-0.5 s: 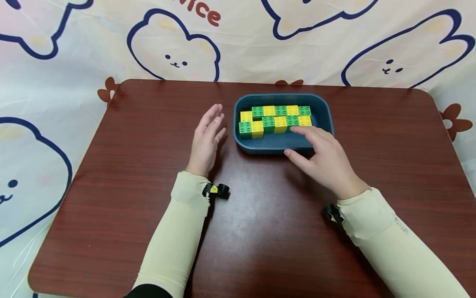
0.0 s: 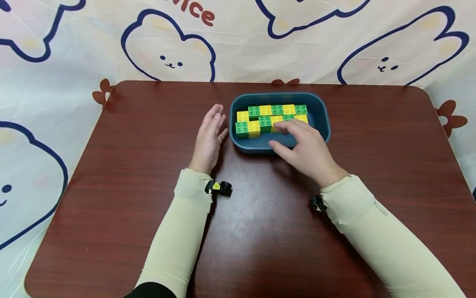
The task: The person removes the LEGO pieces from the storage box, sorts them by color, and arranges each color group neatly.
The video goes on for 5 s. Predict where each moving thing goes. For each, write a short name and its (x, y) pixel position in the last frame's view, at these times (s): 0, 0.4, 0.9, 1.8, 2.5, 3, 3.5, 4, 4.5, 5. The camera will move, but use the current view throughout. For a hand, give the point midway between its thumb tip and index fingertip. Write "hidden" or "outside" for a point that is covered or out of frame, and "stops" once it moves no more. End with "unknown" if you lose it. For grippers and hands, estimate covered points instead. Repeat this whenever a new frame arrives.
left hand: (215, 107) (218, 109) (226, 113) stops
right hand: (267, 136) (257, 134) (248, 130) (238, 129) (238, 129) (237, 132) (238, 132) (238, 131) (240, 130) (244, 132)

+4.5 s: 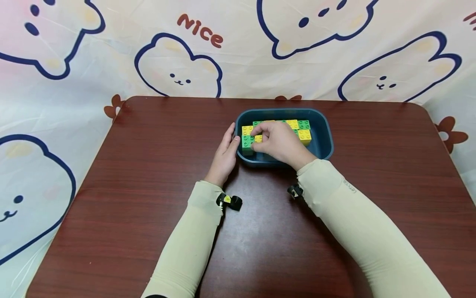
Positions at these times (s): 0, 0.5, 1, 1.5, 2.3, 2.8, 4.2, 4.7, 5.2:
green square LEGO brick: (248, 143) (251, 145) (255, 155) (254, 170) (256, 182) stops
right hand: (245, 142) (250, 145) (254, 154) (252, 170) (254, 182) (254, 184) (253, 184) (258, 179) (265, 173)

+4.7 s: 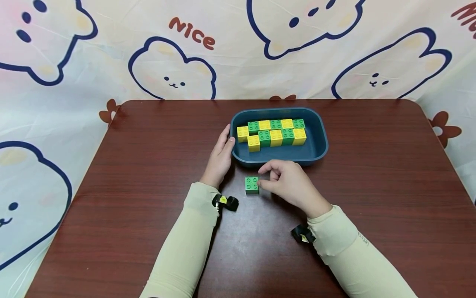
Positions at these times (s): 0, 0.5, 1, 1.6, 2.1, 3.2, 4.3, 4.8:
right hand: (254, 179) (259, 172) (266, 150) (263, 138) stops

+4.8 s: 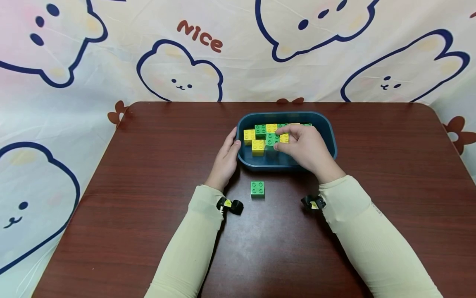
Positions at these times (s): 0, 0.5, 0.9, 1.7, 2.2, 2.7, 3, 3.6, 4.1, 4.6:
green square LEGO brick: (272, 141) (274, 150) (272, 162) (273, 178) (274, 183) (272, 187) stops
right hand: (270, 139) (272, 150) (271, 162) (272, 179) (271, 185) (269, 189) stops

